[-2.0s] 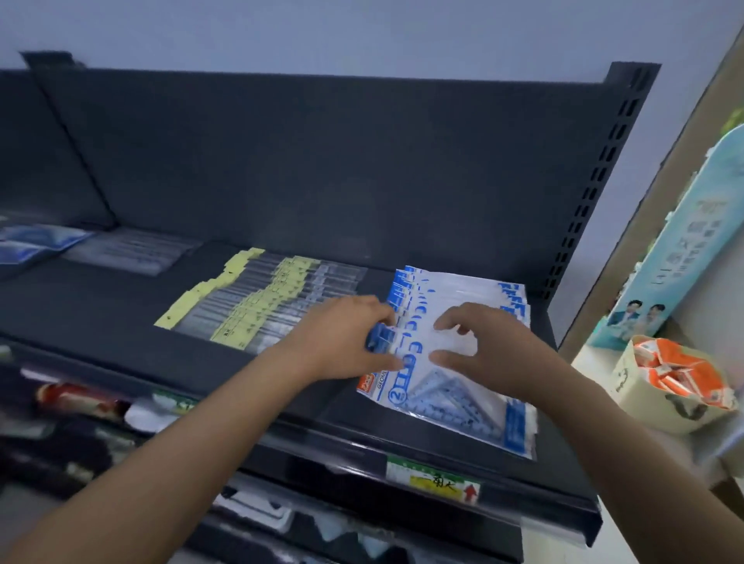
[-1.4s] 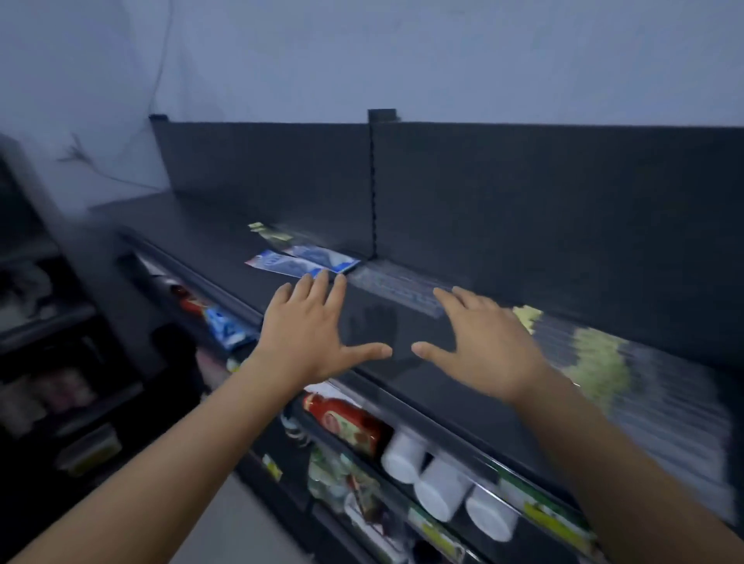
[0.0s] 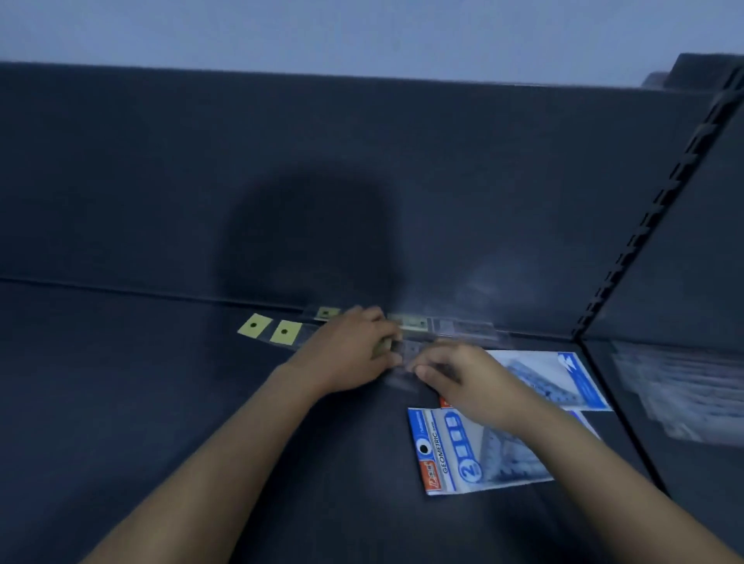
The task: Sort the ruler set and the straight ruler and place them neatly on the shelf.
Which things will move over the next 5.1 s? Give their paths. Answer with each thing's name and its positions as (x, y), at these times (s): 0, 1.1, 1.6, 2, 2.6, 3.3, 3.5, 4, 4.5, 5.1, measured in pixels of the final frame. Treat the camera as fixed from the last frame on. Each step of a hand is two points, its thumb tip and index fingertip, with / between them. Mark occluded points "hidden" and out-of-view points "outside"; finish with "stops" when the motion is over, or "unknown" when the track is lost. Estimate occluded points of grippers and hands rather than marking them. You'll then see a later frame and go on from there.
blue triangle ruler set pack: (537, 380) (466, 401) (497, 405) (719, 537) outside outside outside outside outside hidden
straight ruler with yellow label: (349, 343) (352, 352) (378, 330) (534, 392) outside outside outside outside outside hidden
left hand: (401, 356)/(398, 339) (359, 331)/(360, 346) (392, 307)/(394, 308) (561, 367)/(581, 369) outside outside outside outside outside outside
right hand: (415, 370)/(406, 373) (440, 409)/(468, 373) (495, 399)/(509, 382) outside/(737, 509) outside outside outside outside outside outside

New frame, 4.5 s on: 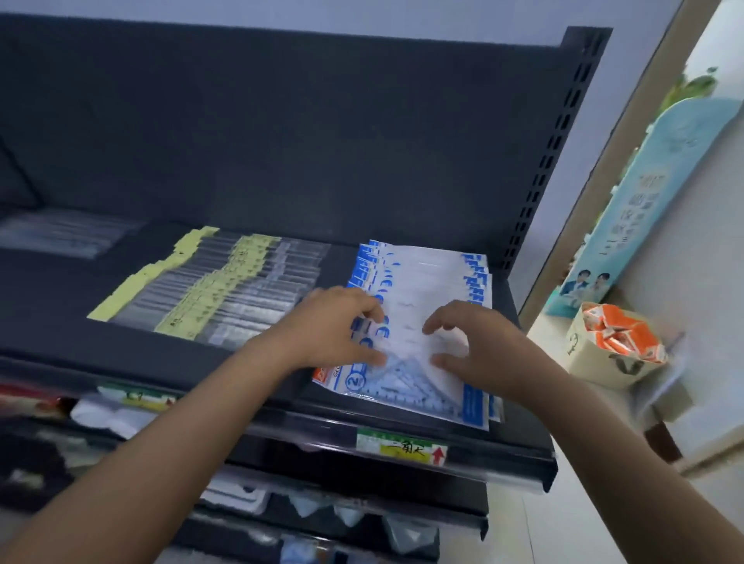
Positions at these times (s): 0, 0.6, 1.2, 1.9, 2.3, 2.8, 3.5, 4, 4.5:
left hand: (389, 359)/(381, 322) outside outside outside outside outside outside outside outside
right hand: (428, 356)/(421, 334) outside/(4, 232) outside outside outside outside outside outside outside

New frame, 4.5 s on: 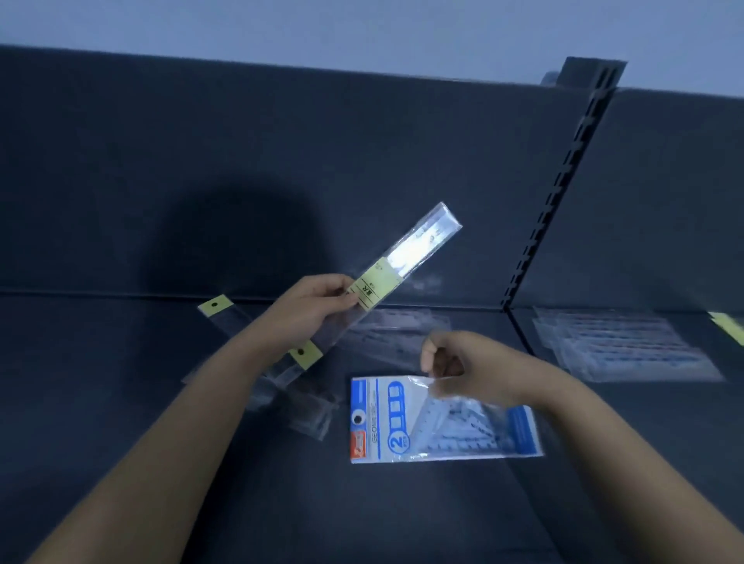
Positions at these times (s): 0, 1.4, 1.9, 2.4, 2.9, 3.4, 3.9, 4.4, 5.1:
blue triangle ruler set pack: (445, 419) outside outside outside outside hidden hidden hidden hidden
straight ruler with yellow label: (372, 285) outside outside outside outside outside hidden hidden hidden
left hand: (357, 298)/(371, 301) outside outside outside outside outside outside (377, 443)/(352, 381) (265, 406)/(274, 376)
right hand: (431, 391)/(424, 374) outside outside outside outside outside outside (490, 388)/(452, 341) (361, 313)/(363, 307)

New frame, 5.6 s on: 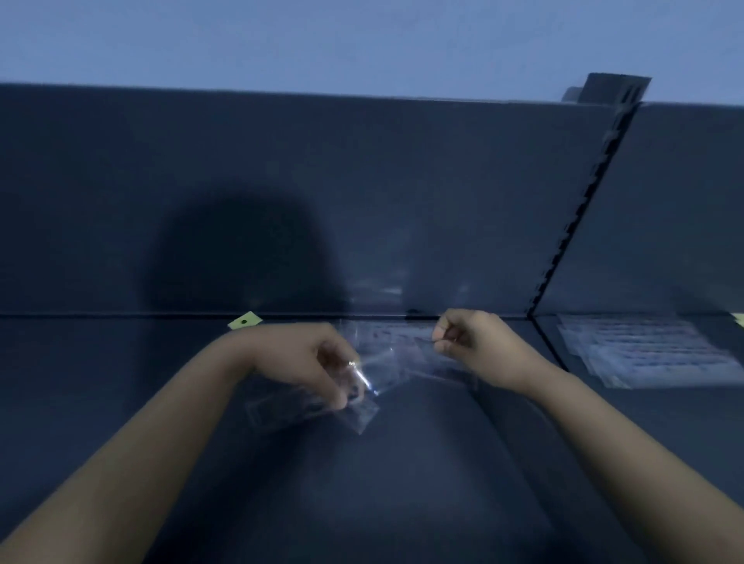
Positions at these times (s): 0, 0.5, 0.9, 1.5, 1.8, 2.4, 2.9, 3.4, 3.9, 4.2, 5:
clear straight ruler in sleeve: (331, 390) (548, 381) (684, 376) (662, 380) (672, 377) hidden hidden hidden hidden hidden hidden
clear straight ruler in sleeve: (439, 363) (627, 409) outside outside outside (727, 380) (663, 387) hidden hidden hidden hidden
clear straight ruler in sleeve: hidden hidden (409, 332) (409, 332) (409, 332) (409, 332) (409, 332) (409, 332) (409, 332) (408, 334) (448, 320)
left hand: (349, 408)/(364, 400) (570, 371)/(581, 338) (713, 376)/(691, 344) (639, 370)/(625, 358) (649, 373)/(636, 356) (698, 376)/(632, 317) (649, 378)/(600, 323) (394, 340)/(378, 310) (347, 339)/(347, 317) (348, 330)/(359, 295) (372, 361)/(374, 333)
right hand: (438, 342)/(438, 346) (635, 394)/(619, 400) outside outside outside (714, 378)/(709, 366) (670, 369)/(644, 338) (444, 337)/(431, 313) (409, 343)/(405, 327) (430, 338)/(429, 326) (475, 326)/(476, 324)

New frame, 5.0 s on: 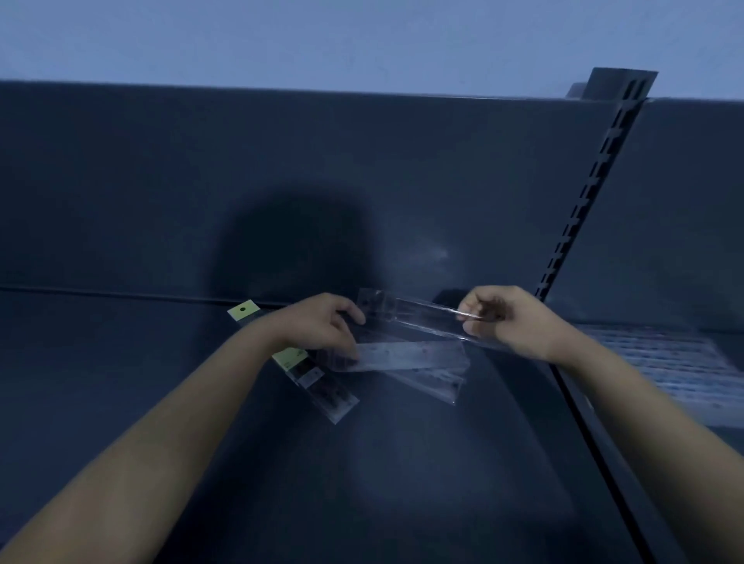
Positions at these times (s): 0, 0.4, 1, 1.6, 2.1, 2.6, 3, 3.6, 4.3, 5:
clear straight ruler in sleeve: (436, 319) (503, 381) outside (701, 437) (697, 427) hidden hidden hidden hidden hidden
clear straight ruler in sleeve: (398, 356) (443, 306) (683, 414) hidden hidden hidden hidden hidden hidden hidden
clear straight ruler in sleeve: (407, 379) (407, 379) (407, 379) (407, 379) (407, 379) (407, 379) (383, 358) (378, 363) (409, 378) (718, 433)
left hand: (358, 354)/(365, 327) (408, 314)/(409, 307) (678, 413)/(674, 401) (667, 376)/(644, 370) (589, 394)/(550, 369) (345, 353)/(355, 329) (352, 364)/(361, 340) (345, 376)/(347, 343) (366, 356)/(361, 358) (636, 410)/(629, 413)
right hand: (464, 327)/(464, 325) (543, 388)/(538, 374) outside (728, 427)/(733, 421) (647, 403)/(645, 402) (398, 381)/(409, 363) (404, 383)/(409, 364) (406, 387)/(398, 366) (435, 397)/(439, 380) outside

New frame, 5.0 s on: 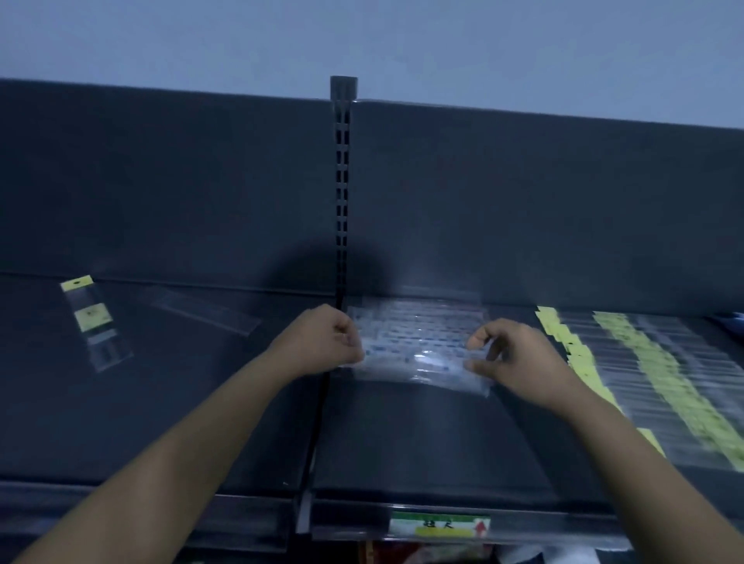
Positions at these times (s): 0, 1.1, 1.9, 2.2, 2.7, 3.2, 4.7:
straight ruler with yellow label: (94, 319) (94, 319) (105, 330) (98, 341) (98, 323) (215, 286) outside
clear straight ruler in sleeve: (203, 310) (203, 310) (203, 310) (198, 308) (212, 320) (264, 355) outside
left hand: (362, 354)/(355, 356) (138, 343)/(165, 318) (72, 326)/(95, 306) (55, 348)/(63, 324) (60, 323)/(68, 327) (189, 288)/(193, 294) (698, 429)/(731, 433)
right hand: (464, 367)/(474, 355) (176, 343)/(185, 328) (124, 348)/(142, 334) (186, 309)/(205, 303) (207, 331)/(219, 331) (291, 358)/(271, 353) outside

